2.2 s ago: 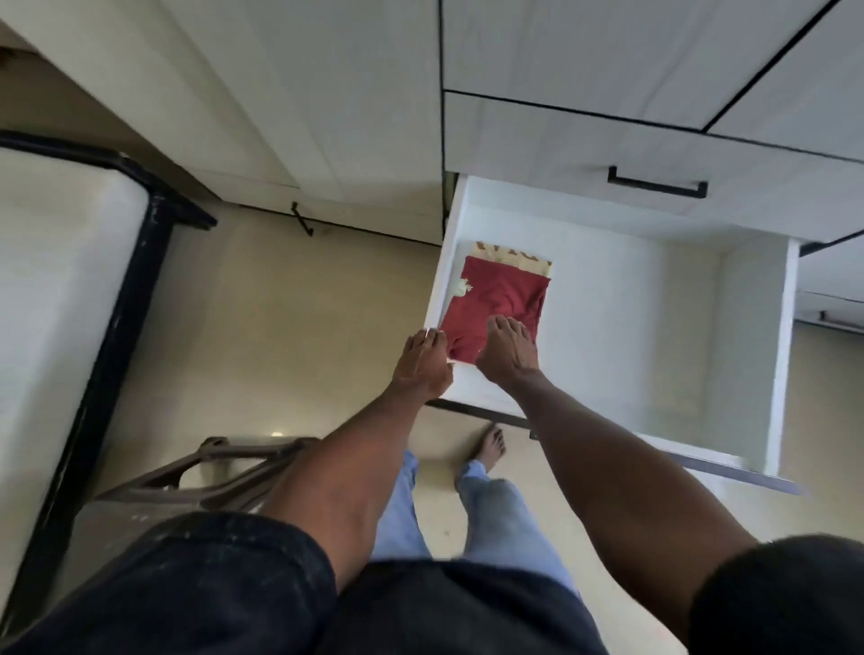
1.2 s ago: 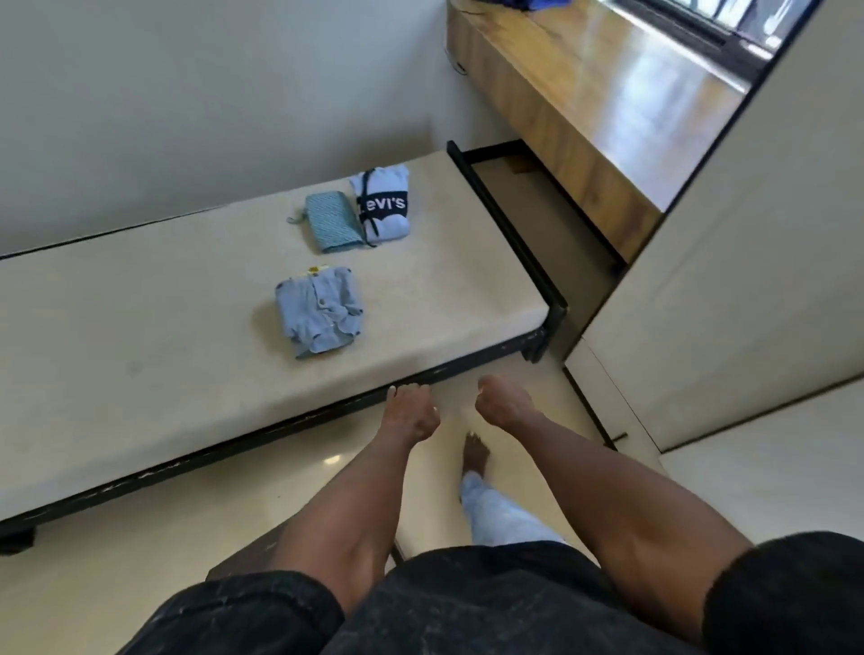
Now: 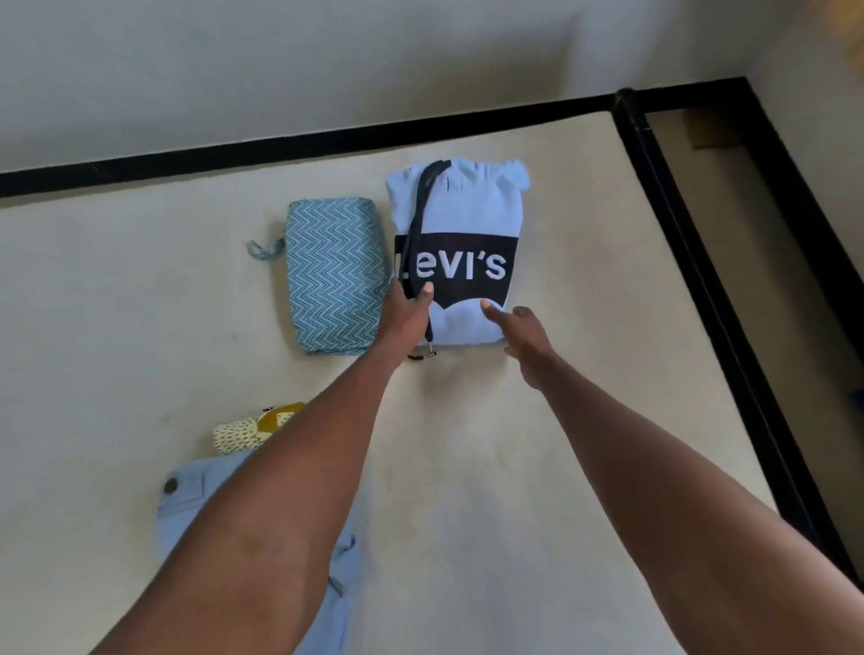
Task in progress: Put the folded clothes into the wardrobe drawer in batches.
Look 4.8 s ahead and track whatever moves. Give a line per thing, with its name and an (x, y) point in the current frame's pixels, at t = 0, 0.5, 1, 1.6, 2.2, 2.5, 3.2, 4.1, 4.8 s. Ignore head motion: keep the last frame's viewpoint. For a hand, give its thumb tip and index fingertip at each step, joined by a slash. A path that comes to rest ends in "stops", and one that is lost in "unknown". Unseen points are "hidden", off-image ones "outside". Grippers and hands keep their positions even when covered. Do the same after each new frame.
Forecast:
light blue Levi's hoodie: (458, 254) (481, 327) (511, 464) (505, 460) (319, 249) (313, 264) (347, 334) hidden hidden
left hand: (428, 284)/(407, 273) (444, 352)/(422, 361) (478, 486)/(437, 476) (498, 452)/(483, 453) (309, 251)/(310, 255) (300, 262)/(300, 290) (346, 319)/(359, 332) unknown
right hand: (484, 300)/(503, 317) (501, 378)/(509, 381) (544, 516)/(546, 510) (513, 448)/(514, 449) (340, 249)/(352, 241) (343, 278)/(358, 283) (379, 326)/(386, 334) unknown

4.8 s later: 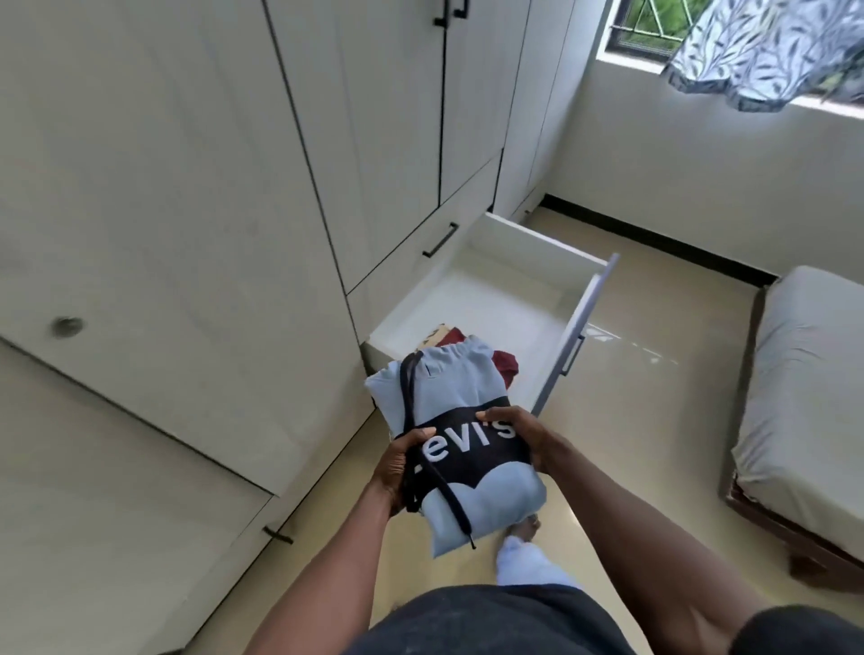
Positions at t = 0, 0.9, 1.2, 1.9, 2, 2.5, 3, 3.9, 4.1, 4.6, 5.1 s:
light blue Levi's hoodie: (459, 439) (661, 203) (614, 183) (523, 264) (526, 259) (554, 223) (554, 223) hidden hidden hidden hidden
white wardrobe drawer with black handle: (493, 317) (493, 317) (493, 317) (493, 317) (493, 317) (493, 317) (482, 308) (438, 281) stops
white wardrobe drawer with black handle: hidden hidden hidden hidden hidden hidden hidden (463, 291) (463, 291) (463, 291) (444, 312)
left hand: (441, 436)/(446, 437) (578, 277)/(584, 278) (560, 268)/(564, 267) (506, 322)/(488, 335) (508, 323)/(485, 333) (565, 331)/(553, 351) (551, 324)/(523, 329) (454, 293)/(426, 287) (450, 303)/(420, 289) (466, 322)/(447, 314) (449, 340)/(431, 326)
right hand: (475, 428)/(473, 435) (596, 261)/(586, 274) (573, 252)/(567, 264) (511, 309)/(515, 309) (520, 307)/(521, 305) (574, 307)/(569, 312) (551, 300)/(543, 299) (465, 269)/(459, 252) (464, 275)/(454, 254) (479, 300)/(467, 296) (454, 324)/(441, 316)

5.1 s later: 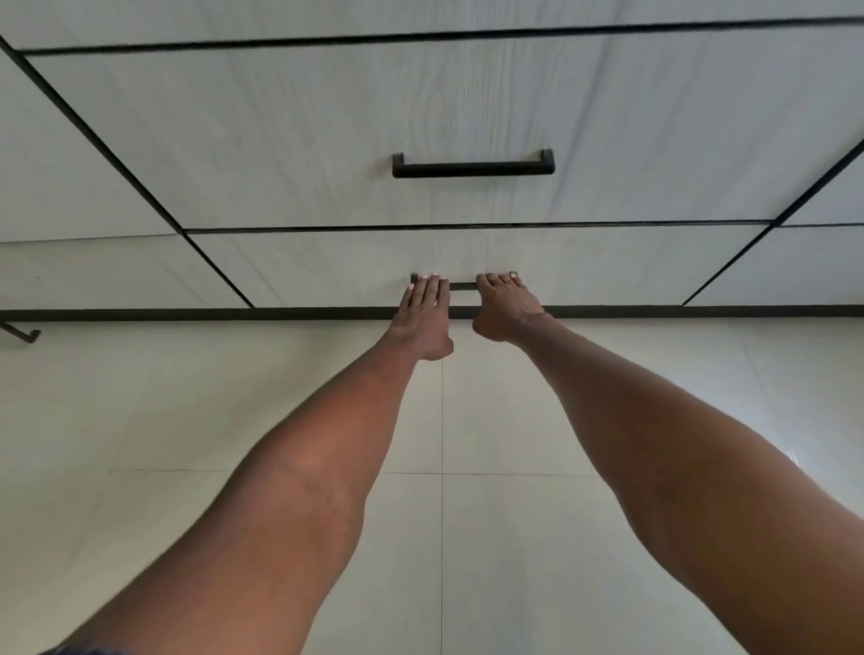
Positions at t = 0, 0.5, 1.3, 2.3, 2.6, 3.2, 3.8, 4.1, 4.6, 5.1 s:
white wardrobe drawer with black handle: (470, 267) (479, 290) (478, 382) hidden hidden hidden hidden hidden hidden hidden
left hand: (441, 335)/(439, 276) (438, 367)/(438, 333) outside/(432, 549) unknown
right hand: (484, 316)/(484, 282) (489, 363)/(487, 340) (503, 648)/(499, 543) unknown

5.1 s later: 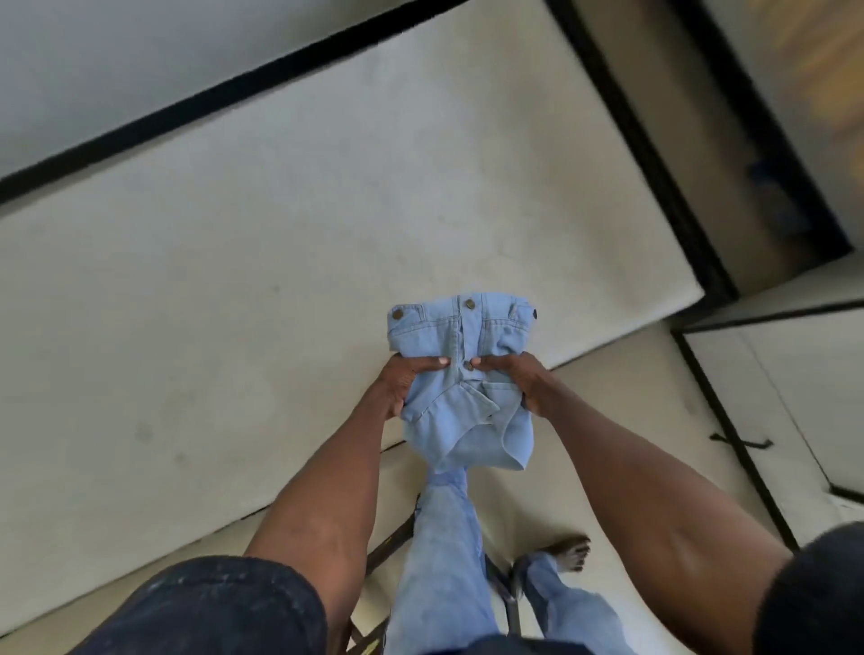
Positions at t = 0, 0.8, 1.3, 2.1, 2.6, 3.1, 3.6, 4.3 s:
folded denim garment with yellow patterned cloth: (463, 378) outside outside outside outside outside outside hidden
left hand: (452, 364)/(446, 355) outside outside outside outside outside outside outside
right hand: (470, 368)/(472, 360) outside outside outside outside outside outside outside

